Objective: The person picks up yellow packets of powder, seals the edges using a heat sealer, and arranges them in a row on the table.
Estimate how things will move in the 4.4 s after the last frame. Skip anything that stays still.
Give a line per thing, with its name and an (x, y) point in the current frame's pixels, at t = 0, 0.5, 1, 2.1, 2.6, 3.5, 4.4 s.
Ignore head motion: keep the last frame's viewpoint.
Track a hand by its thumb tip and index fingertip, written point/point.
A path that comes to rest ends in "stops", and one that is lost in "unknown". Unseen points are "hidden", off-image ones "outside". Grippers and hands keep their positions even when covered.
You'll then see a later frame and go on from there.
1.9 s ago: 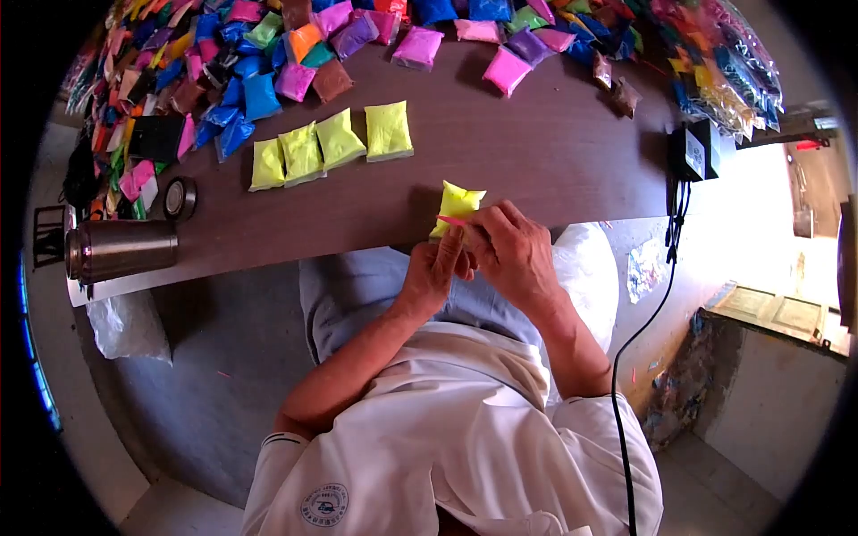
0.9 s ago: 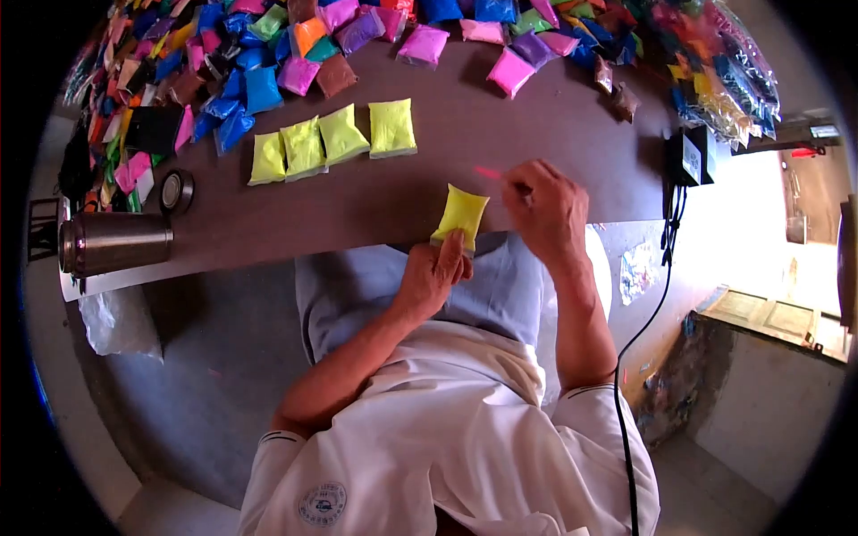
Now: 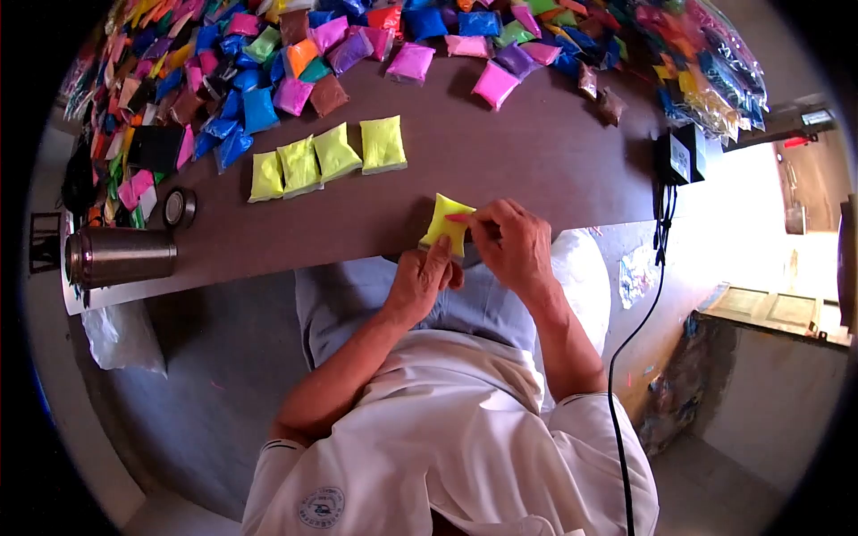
pink plastic knife tool: (461, 218) (442, 220) (456, 219) (448, 107) (521, 46) outside (547, 93)
yellow powder packet: (448, 224) (445, 216) (447, 220) (428, 136) stops
left hand: (447, 236)/(438, 289) (446, 228)/(439, 281) (445, 235)/(440, 281) (401, 248)/(389, 270) (398, 248)/(388, 272) (396, 256)/(400, 266) (411, 249)/(401, 269)
right hand: (478, 225)/(483, 225) (457, 227)/(467, 224) (457, 229)/(478, 210) (450, 122)/(453, 120) (521, 63)/(519, 55) outside/(530, 3) (534, 99)/(536, 105)

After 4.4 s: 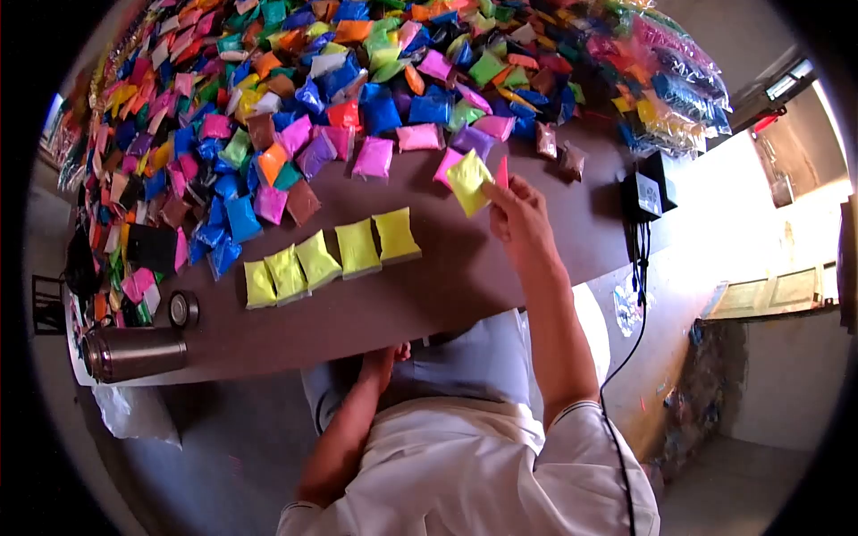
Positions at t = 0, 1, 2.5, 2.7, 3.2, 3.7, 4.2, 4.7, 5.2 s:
pink plastic knife tool: (503, 174) (467, 314) (482, 329) (479, 326) (484, 328) (481, 323) (474, 330) (487, 320) (495, 323)
yellow powder packet: (471, 182) (432, 331) (449, 346) stops
left hand: (400, 333)/(394, 350) (411, 331)/(442, 331) (440, 354)/(449, 362) (440, 353)/(448, 361) (443, 356)/(449, 357) (444, 355)/(450, 361) (448, 360)/(450, 371) (431, 353)/(447, 370) (415, 342)/(445, 373)
right hand: (491, 183)/(493, 188) (453, 324)/(457, 329) (462, 338)/(451, 339) (464, 336)/(454, 341) (462, 336)/(451, 338) (463, 333)/(453, 336) (446, 339)/(447, 335) (474, 329)/(446, 330) (456, 340)/(461, 333)

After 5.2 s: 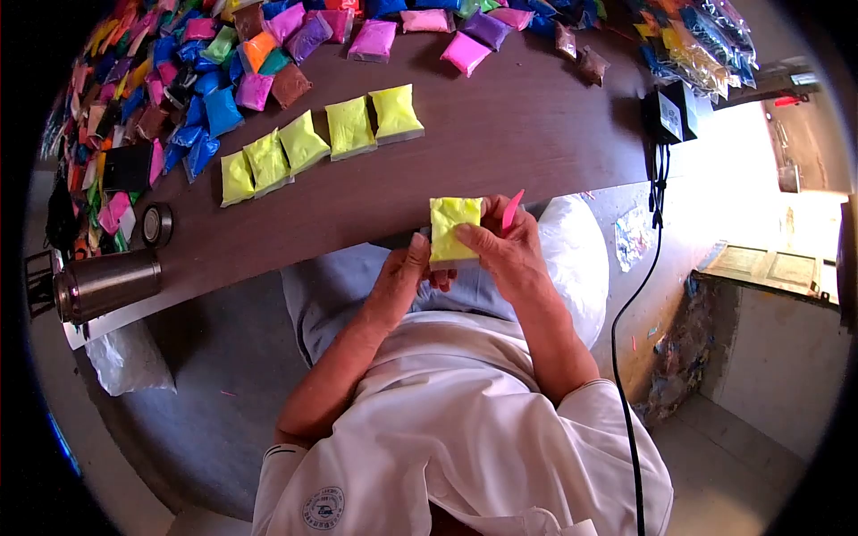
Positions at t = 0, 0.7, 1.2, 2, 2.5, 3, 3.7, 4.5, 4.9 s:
pink plastic knife tool: (511, 209) (489, 215) (465, 216) (445, 192) (424, 206) (452, 167) (447, 161) (472, 172) (461, 177)
yellow powder packet: (454, 230) (429, 208) (429, 207) (424, 201) (425, 210) (425, 206) (424, 221) (417, 219) (419, 214)
left hand: (413, 232)/(446, 273) (415, 227)/(427, 262) (418, 225)/(428, 262) (422, 221)/(429, 263) (419, 225)/(415, 270) (417, 224)/(416, 267) (416, 239)/(407, 281) (408, 237)/(405, 280) (410, 232)/(407, 274)
right hand: (463, 227)/(469, 220) (488, 216)/(497, 218) (483, 212)/(491, 218) (461, 192)/(477, 196) (441, 206)/(457, 203) (458, 175)/(475, 176) (460, 168)/(473, 170) (480, 177)/(496, 182) (473, 184)/(487, 185)

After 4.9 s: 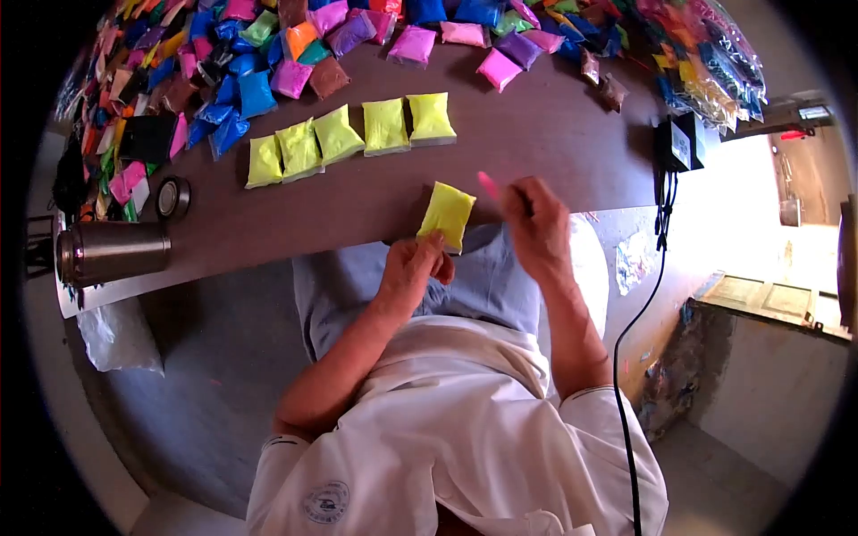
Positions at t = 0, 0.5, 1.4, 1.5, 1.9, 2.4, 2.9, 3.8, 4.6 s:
pink plastic knife tool: (489, 185) (484, 171) (473, 197) (467, 200) (460, 207) (492, 171) (488, 170) (465, 197) (484, 103)
yellow powder packet: (446, 216) (466, 206) (459, 203) (457, 205) (458, 204) (454, 207) (450, 209) (452, 207) (475, 117)
left hand: (437, 233)/(429, 273) (468, 245)/(457, 275) (450, 221)/(458, 261) (448, 220)/(458, 261) (453, 216)/(447, 265) (451, 216)/(442, 264) (442, 224)/(435, 273) (448, 220)/(439, 268) (409, 234)/(397, 266)
right hand: (500, 193)/(512, 195) (484, 191)/(486, 187) (495, 202)/(498, 205) (486, 208)/(493, 210) (479, 207)/(493, 208) (514, 177)/(524, 185) (509, 184)/(516, 186) (472, 208)/(490, 208) (487, 110)/(498, 108)

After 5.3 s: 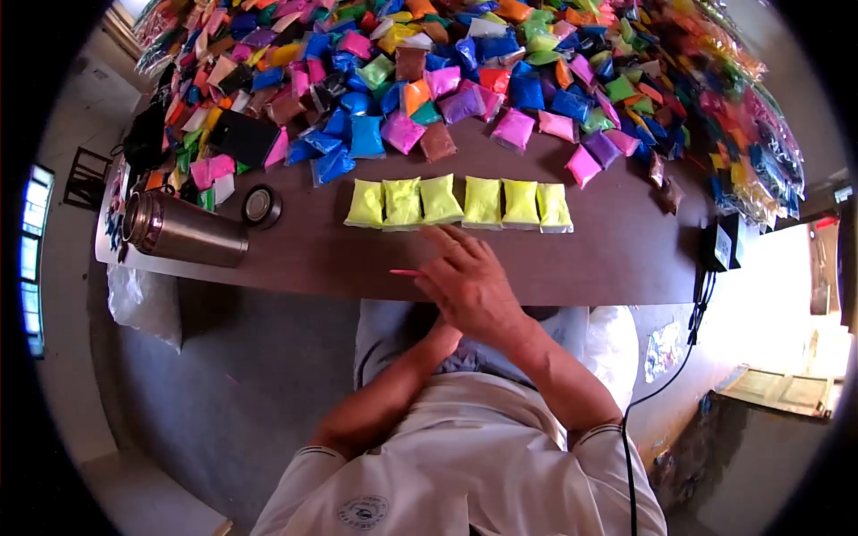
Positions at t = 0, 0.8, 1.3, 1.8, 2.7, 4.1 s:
pink plastic knife tool: (406, 273) (412, 207) (440, 207) (518, 214) (663, 105) (602, 57)
yellow powder packet: (520, 204) (520, 204) (520, 204) (497, 200) stops
yellow powder packet: (554, 206) (554, 206) (554, 206) (529, 196) stops
yellow powder packet: (440, 200) (440, 200) (418, 200) stops
yellow powder packet: (483, 202) (483, 202) (455, 197) stops
right hand: (428, 276)/(433, 266) (424, 223)/(429, 218) (455, 222)/(464, 219) (527, 224)/(533, 227) (661, 114)/(660, 118) (604, 64)/(606, 66)

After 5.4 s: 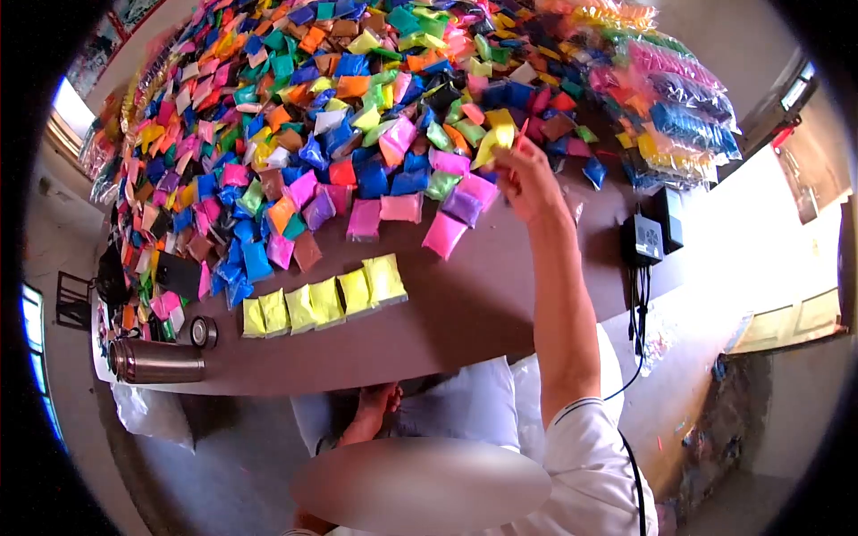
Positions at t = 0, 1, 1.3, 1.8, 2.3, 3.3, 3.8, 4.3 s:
pink plastic knife tool: (523, 130) (447, 377) (427, 371) (430, 363) (411, 354) (399, 359) (390, 344) (405, 369)
yellow powder packet: (492, 146) (418, 379) (403, 373) (412, 360) (404, 358) stops
left hand: (394, 376)/(393, 391) (415, 396)/(424, 408) (402, 388)/(415, 401) (408, 371)/(414, 405) (403, 369)/(402, 406) (399, 382)/(398, 414) (399, 376)/(395, 409) (411, 386)/(414, 411)
right hand: (494, 146)/(490, 138) (414, 385)/(415, 382) (414, 372)/(418, 377) (442, 366)/(448, 365) (422, 352)/(432, 348) (404, 361)/(424, 358) (401, 343)/(418, 341) (395, 374)/(420, 364)

